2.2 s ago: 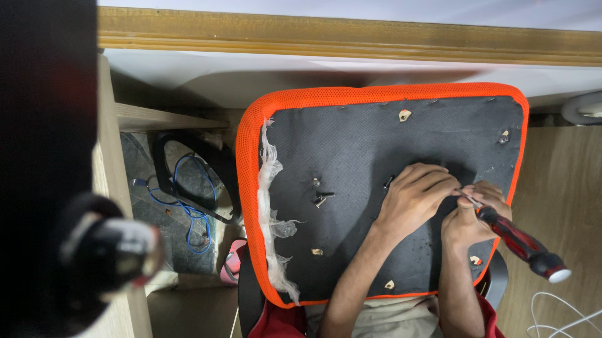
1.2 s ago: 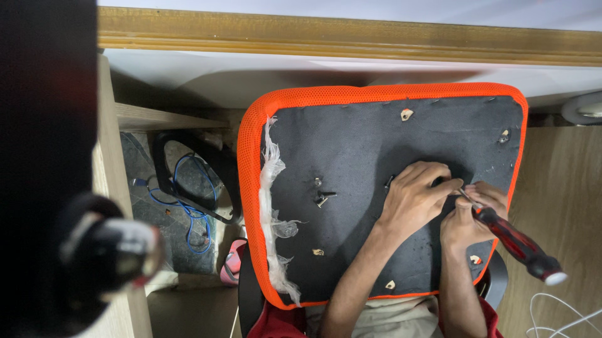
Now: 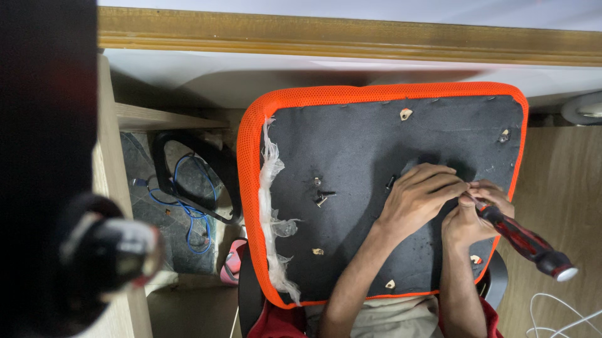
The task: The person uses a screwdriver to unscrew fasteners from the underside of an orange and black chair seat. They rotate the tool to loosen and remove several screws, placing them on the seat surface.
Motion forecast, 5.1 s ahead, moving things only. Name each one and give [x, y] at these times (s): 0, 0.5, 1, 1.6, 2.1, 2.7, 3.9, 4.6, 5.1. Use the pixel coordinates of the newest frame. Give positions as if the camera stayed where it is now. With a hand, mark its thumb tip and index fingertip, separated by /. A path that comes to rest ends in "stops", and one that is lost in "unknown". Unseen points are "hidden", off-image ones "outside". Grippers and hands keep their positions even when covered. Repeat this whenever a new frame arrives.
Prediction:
red and black screwdriver: [515, 235] [514, 232] [513, 234] [492, 232] [510, 234] [507, 233] [506, 238] [500, 234] [518, 235]
left hand: [451, 193]/[463, 185] [448, 189]/[466, 173] [451, 189]/[458, 181] [447, 190]/[452, 173] [451, 193]/[463, 182] [447, 194]/[469, 183] [451, 193]/[455, 186] [450, 190]/[454, 185] [447, 194]/[463, 185]
right hand: [462, 194]/[484, 196] [464, 199]/[479, 192] [460, 197]/[469, 198] [449, 202]/[465, 197] [463, 195]/[466, 198] [459, 203]/[474, 195] [457, 199]/[470, 199] [456, 196]/[466, 192] [461, 193]/[476, 194]

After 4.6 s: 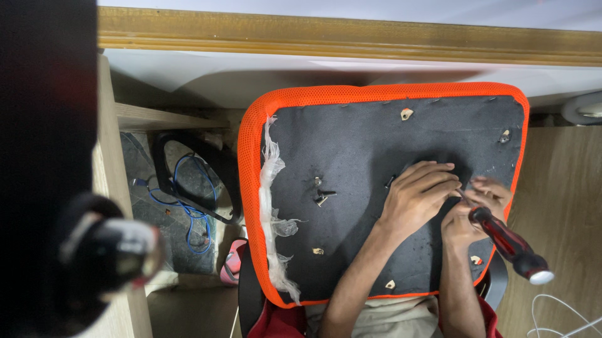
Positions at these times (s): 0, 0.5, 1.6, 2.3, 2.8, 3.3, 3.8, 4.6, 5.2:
red and black screwdriver: [501, 235] [520, 236] [510, 237] [508, 235] [521, 237] [525, 232] [518, 238] [521, 235] [524, 238]
right hand: [457, 197]/[467, 193] [462, 194]/[477, 195] [459, 204]/[469, 199] [461, 202]/[470, 196] [464, 201]/[466, 194] [470, 202]/[475, 190] [466, 193]/[470, 193] [468, 201]/[477, 194] [472, 192]/[472, 195]

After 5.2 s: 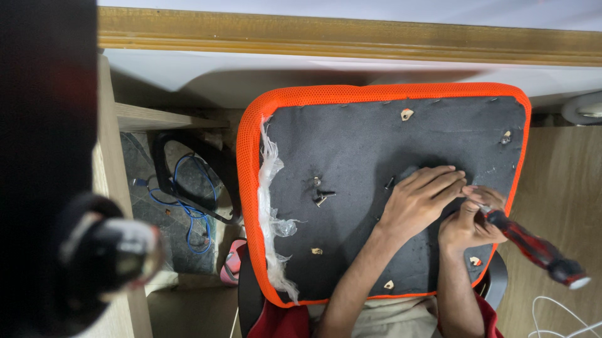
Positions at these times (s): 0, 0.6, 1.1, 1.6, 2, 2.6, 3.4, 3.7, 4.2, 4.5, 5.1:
red and black screwdriver: [523, 238] [514, 231] [506, 225] [493, 233] [492, 233] [479, 237] [504, 234] [508, 236] [511, 222] [515, 221] [494, 232]
orange and black chair seat: [383, 192] [364, 198] [359, 197] [360, 196] [362, 196] [370, 193] [377, 194] stops
left hand: [453, 196]/[461, 181] [435, 193]/[444, 178] [429, 185]/[437, 172] [424, 185]/[434, 174] [424, 186]/[436, 174] [431, 187]/[440, 177] [437, 192]/[453, 178] [436, 193]/[454, 177] [434, 191]/[451, 175] [442, 191]/[450, 178] [441, 190]/[452, 178]
right hand: [471, 193]/[471, 196] [456, 192]/[455, 190] [447, 195]/[455, 185] [436, 192]/[451, 194] [442, 188]/[448, 190] [441, 189]/[444, 193] [454, 201]/[463, 191] [457, 193]/[461, 191] [459, 188]/[457, 182] [459, 198]/[468, 185] [449, 201]/[461, 195]

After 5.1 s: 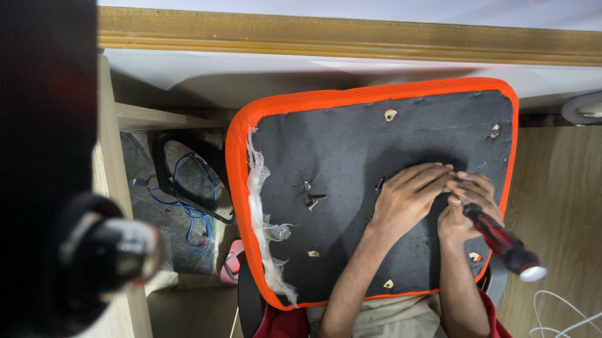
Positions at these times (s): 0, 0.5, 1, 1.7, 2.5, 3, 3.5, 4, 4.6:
red and black screwdriver: [491, 229] [517, 221] [523, 220] [508, 229] [491, 225] [487, 224] [476, 228] [474, 228] [480, 227]
orange and black chair seat: [373, 192] [373, 192] [371, 193] [367, 194] [353, 199] stops
left hand: [438, 187]/[449, 176] [444, 185]/[447, 178] [448, 187]/[447, 177] [436, 185]/[439, 177] [419, 182]/[426, 171] [416, 182]/[428, 170] [418, 184]/[428, 169] [416, 182]/[424, 172] [424, 184]/[431, 176]
right hand: [446, 199]/[458, 193] [458, 196]/[458, 185] [463, 188]/[473, 191] [456, 187]/[455, 192] [432, 191]/[439, 184] [435, 186]/[442, 189] [431, 195]/[430, 188] [433, 192]/[438, 191] [438, 193]/[440, 187]

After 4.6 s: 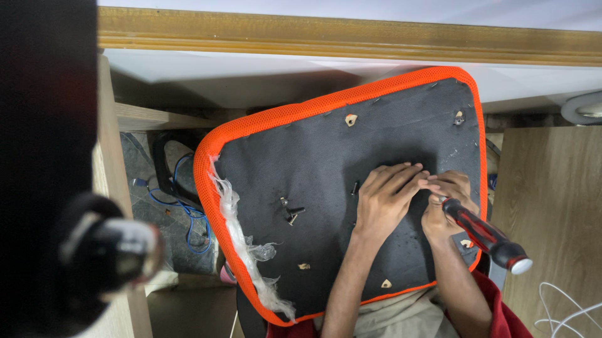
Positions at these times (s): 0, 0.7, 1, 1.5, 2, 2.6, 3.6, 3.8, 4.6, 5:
red and black screwdriver: [473, 225] [488, 232] [488, 232] [498, 236] [504, 239] [506, 233] [548, 226] [538, 230] [520, 240] [521, 234]
orange and black chair seat: [348, 197] [360, 194] [364, 192] [368, 192] [371, 192] [369, 192] [370, 193] [373, 192] [379, 193] [381, 192]
left hand: [417, 183]/[423, 175] [430, 186]/[438, 175] [430, 186]/[440, 178] [438, 192]/[445, 180] [440, 191]/[446, 181] [428, 192]/[445, 180] [434, 184]/[441, 169] [436, 184]/[443, 166] [443, 196]/[458, 183] [443, 194]/[454, 184]
right hand: [431, 192]/[432, 186] [438, 192]/[445, 187] [445, 195]/[453, 186] [451, 193]/[459, 194] [457, 197]/[468, 194] [459, 190]/[469, 188] [490, 194]/[492, 201] [482, 195]/[486, 200] [467, 198]/[472, 194] [461, 204]/[466, 192]

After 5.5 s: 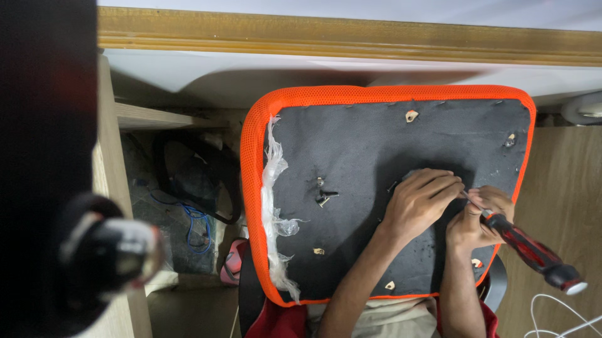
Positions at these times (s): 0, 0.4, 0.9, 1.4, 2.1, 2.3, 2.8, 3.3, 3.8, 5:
red and black screwdriver: [521, 241] [523, 241] [516, 236] [505, 242] [529, 238] [527, 241] [537, 234] [527, 229] [530, 235] [515, 235]
right hand: [467, 203]/[476, 200] [469, 201]/[476, 199] [467, 201]/[481, 199] [463, 202]/[470, 201] [468, 203]/[479, 196] [472, 203]/[482, 197] [479, 200]/[485, 188] [475, 195]/[484, 194] [476, 197]/[484, 193] [469, 194]/[478, 195]

